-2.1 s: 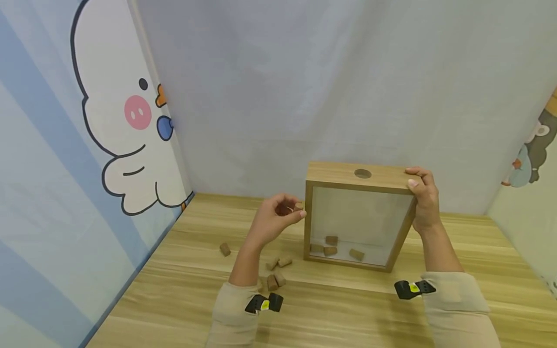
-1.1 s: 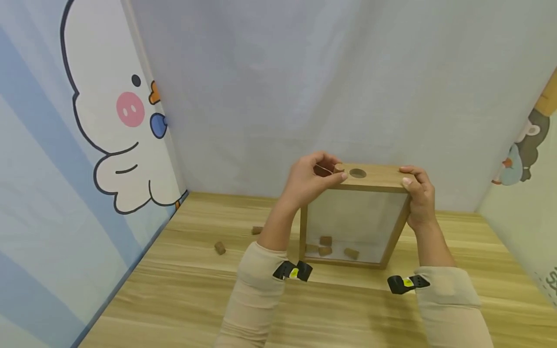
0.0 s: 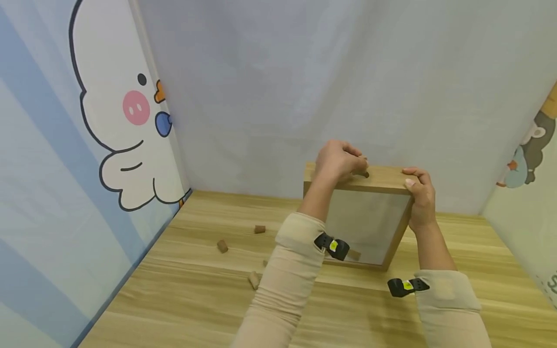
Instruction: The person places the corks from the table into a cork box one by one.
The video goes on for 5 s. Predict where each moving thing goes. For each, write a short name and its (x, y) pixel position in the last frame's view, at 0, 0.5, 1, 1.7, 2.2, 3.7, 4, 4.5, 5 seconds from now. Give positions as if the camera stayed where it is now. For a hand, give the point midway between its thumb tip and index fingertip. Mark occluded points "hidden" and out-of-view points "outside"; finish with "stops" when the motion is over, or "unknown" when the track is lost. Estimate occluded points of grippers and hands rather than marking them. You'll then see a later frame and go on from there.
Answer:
brown cork: (363, 166) (338, 242) stops
brown cork: (259, 229) (259, 229) (259, 229) hidden hidden (265, 228) (270, 221) (278, 214) (286, 206)
left hand: (356, 162) (351, 172) (317, 193) (287, 217) (269, 219) (265, 224) (270, 220) (277, 214) (286, 207)

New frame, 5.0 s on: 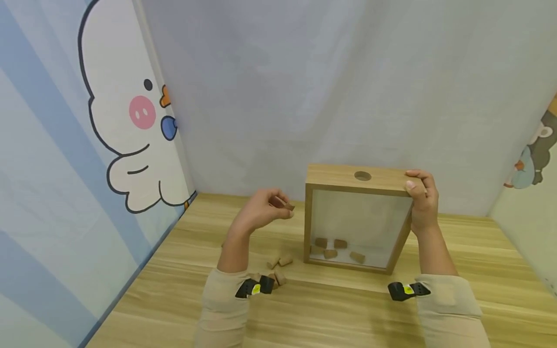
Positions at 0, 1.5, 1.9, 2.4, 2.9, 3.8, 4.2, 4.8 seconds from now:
brown cork: (288, 207) (351, 161) (365, 164) (340, 253) stops
left hand: (288, 208) (347, 165) (357, 167) (353, 167) (334, 197) (283, 232) (260, 235) (235, 235)

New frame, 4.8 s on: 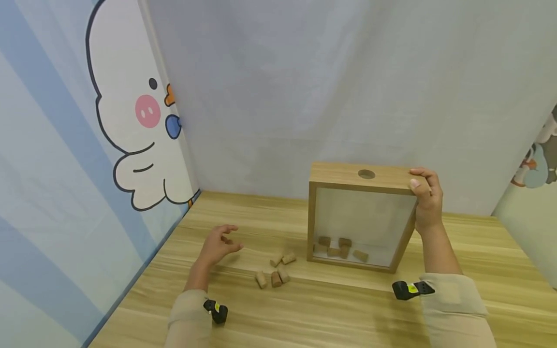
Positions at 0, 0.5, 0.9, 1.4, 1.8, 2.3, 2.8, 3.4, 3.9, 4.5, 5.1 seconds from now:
brown cork: (230, 245) (230, 245) (239, 240) (252, 232) (265, 222) (281, 195) (299, 167) (336, 159) (362, 166) (358, 250) (358, 250)
left hand: (239, 233) (233, 240) (240, 236) (255, 230) (267, 219) (284, 195) (303, 169) (337, 160) (362, 169) (348, 172) (325, 214)

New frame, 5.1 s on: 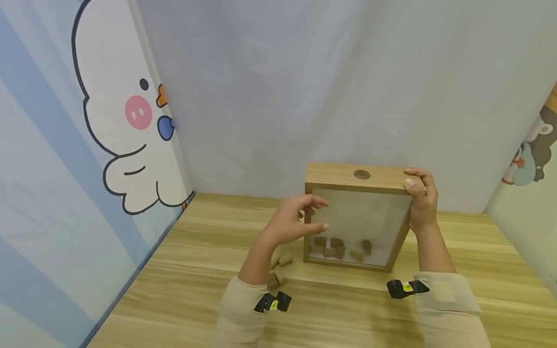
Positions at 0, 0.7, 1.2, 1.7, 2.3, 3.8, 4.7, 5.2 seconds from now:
light tan cork: (274, 261) (274, 261) (274, 261) (273, 260) (274, 253) (320, 157) (362, 174) (367, 246)
left hand: (322, 213) (289, 242) (272, 248) (272, 254) (274, 247) (319, 161) (355, 166) (336, 206)

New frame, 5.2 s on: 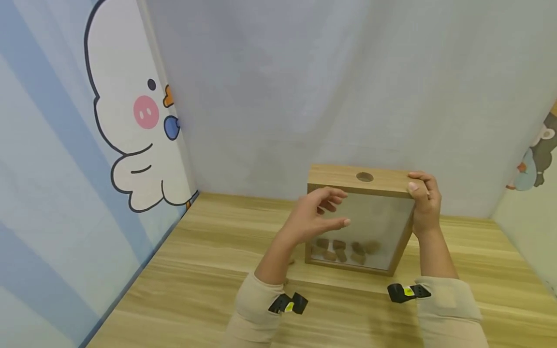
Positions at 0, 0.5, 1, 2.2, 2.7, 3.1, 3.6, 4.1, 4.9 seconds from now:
light tan cork: hidden hidden hidden (287, 246) (287, 214) (285, 194) (292, 177) (326, 166) (361, 171)
left hand: (341, 207) (319, 237) (295, 250) (286, 243) (285, 212) (283, 194) (289, 178) (321, 170) (354, 172)

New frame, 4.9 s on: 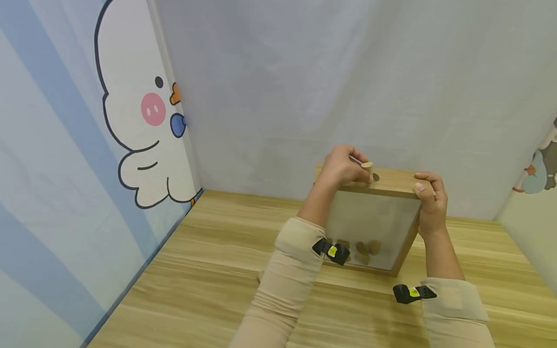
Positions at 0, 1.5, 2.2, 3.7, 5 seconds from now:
light tan cork: (367, 171) (380, 260) stops
light tan cork: (264, 281) (264, 281) (264, 281) (262, 279) (273, 257)
left hand: (360, 171) (331, 229) (290, 251) (260, 268) (274, 252)

